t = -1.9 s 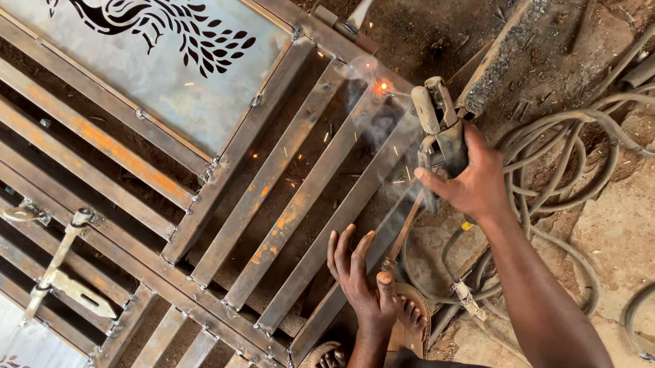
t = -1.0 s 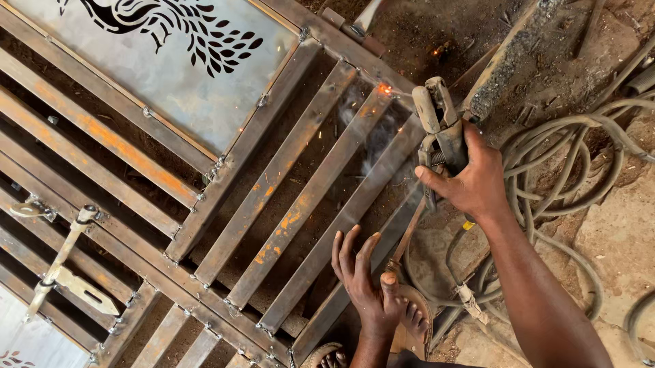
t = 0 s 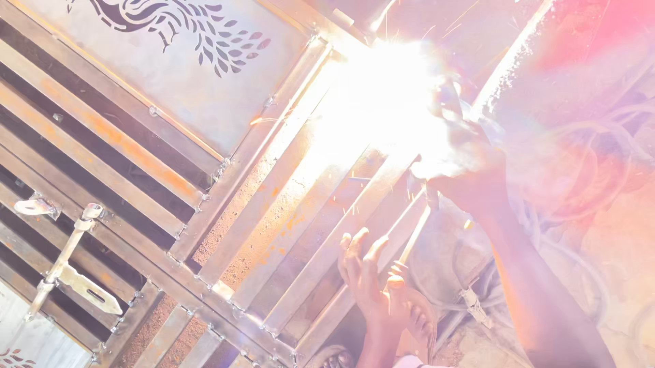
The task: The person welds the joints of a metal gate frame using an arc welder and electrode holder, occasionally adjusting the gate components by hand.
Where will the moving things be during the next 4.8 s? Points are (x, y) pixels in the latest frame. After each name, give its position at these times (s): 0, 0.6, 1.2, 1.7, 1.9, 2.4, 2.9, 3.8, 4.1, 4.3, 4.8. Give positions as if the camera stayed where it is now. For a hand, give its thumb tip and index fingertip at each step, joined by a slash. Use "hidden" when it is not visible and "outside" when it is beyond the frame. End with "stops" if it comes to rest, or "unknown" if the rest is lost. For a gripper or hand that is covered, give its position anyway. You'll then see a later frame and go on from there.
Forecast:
right hand: (421, 166)/(430, 144) (428, 165)/(450, 129) (433, 171)/(456, 137) (430, 168)/(454, 130) (426, 167)/(451, 128) (430, 165)/(453, 123) (423, 163)/(448, 124) (425, 162)/(445, 120) (430, 163)/(451, 124) (424, 164)/(450, 124) (428, 165)/(450, 130)

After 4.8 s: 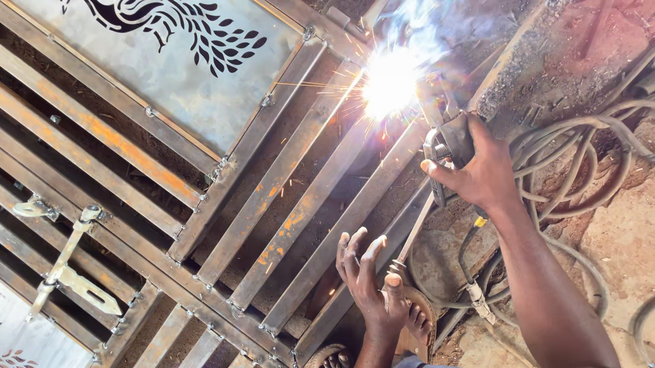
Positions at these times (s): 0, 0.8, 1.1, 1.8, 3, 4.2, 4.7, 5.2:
welding electrode holder: (447, 123) (442, 118) (440, 116) (446, 119) (443, 111) (415, 79) (411, 86) (410, 87)
right hand: (426, 163)/(448, 127) (425, 158)/(444, 120) (420, 156)/(442, 113) (425, 161)/(450, 120) (422, 158)/(427, 144) (398, 123)/(421, 86) (399, 130)/(420, 84) (397, 129)/(420, 83)

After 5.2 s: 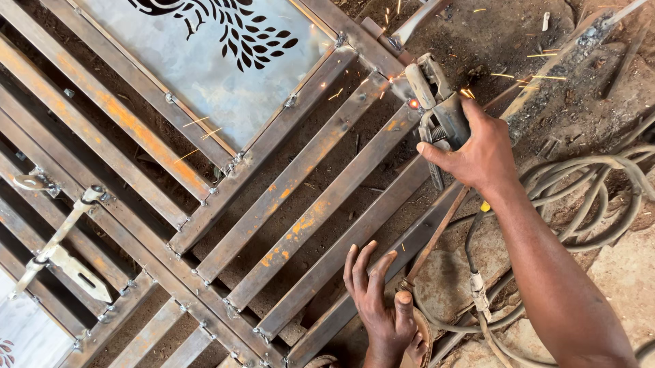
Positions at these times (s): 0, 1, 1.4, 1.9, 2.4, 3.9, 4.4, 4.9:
welding electrode holder: (439, 106) (441, 107) (439, 106) (438, 104) (436, 103) (426, 93) stops
right hand: (421, 146)/(448, 104) (426, 147)/(448, 104) (422, 148)/(447, 101) (421, 146)/(446, 100) (422, 146)/(447, 102) (413, 135)/(438, 98) (409, 134)/(452, 81) (406, 134)/(431, 93)

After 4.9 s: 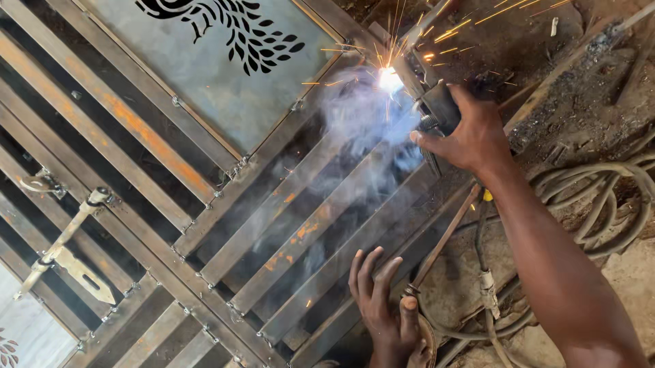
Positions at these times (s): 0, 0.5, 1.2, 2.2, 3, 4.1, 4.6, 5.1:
welding electrode holder: (430, 97) (435, 92) (436, 101) (432, 99) (437, 89) (434, 123) (428, 114) (424, 110)
left hand: (411, 292)/(397, 260) (409, 291)/(394, 258) (408, 294)/(395, 258) (409, 294)/(396, 259) (425, 275)/(408, 239) (414, 160)/(415, 163) (411, 158)/(410, 164) (413, 158)/(412, 170)
right hand: (412, 138)/(437, 96) (419, 137)/(441, 94) (421, 141)/(445, 108) (417, 142)/(446, 99) (419, 136)/(441, 105) (432, 136)/(441, 101) (429, 132)/(442, 97) (428, 132)/(443, 98)

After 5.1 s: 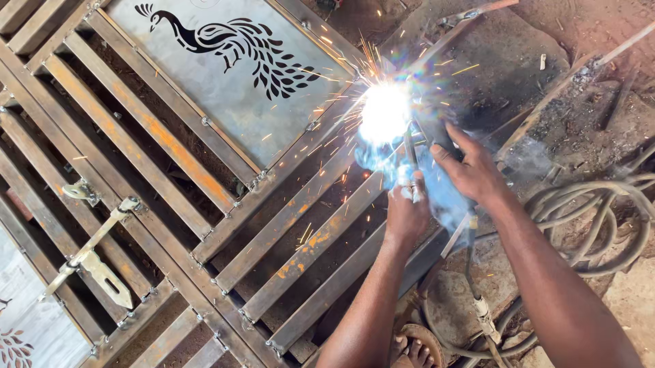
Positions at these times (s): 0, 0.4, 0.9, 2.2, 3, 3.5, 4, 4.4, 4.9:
welding electrode holder: (430, 131) (439, 133) (478, 196) outside outside outside outside outside outside
left hand: (420, 174)/(420, 186) (432, 185)/(425, 187) (466, 274)/(439, 260) outside outside outside outside outside outside
right hand: (433, 149)/(446, 121) (445, 158)/(454, 130) (485, 231)/(477, 211) outside outside outside outside outside outside

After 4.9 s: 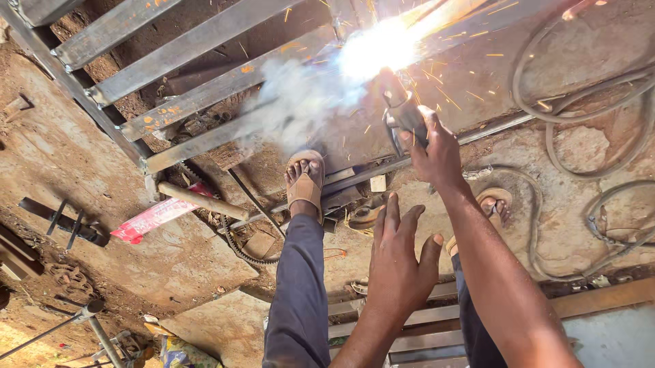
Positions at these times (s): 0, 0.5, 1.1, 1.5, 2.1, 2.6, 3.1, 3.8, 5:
welding electrode holder: (400, 112) (398, 110) (389, 116) stops
right hand: (402, 131)/(419, 106) (402, 131)/(419, 108) (394, 140)/(411, 113) (396, 139)/(411, 113) (396, 139)/(412, 114) (395, 146)/(412, 119) (394, 141)/(410, 115) stops

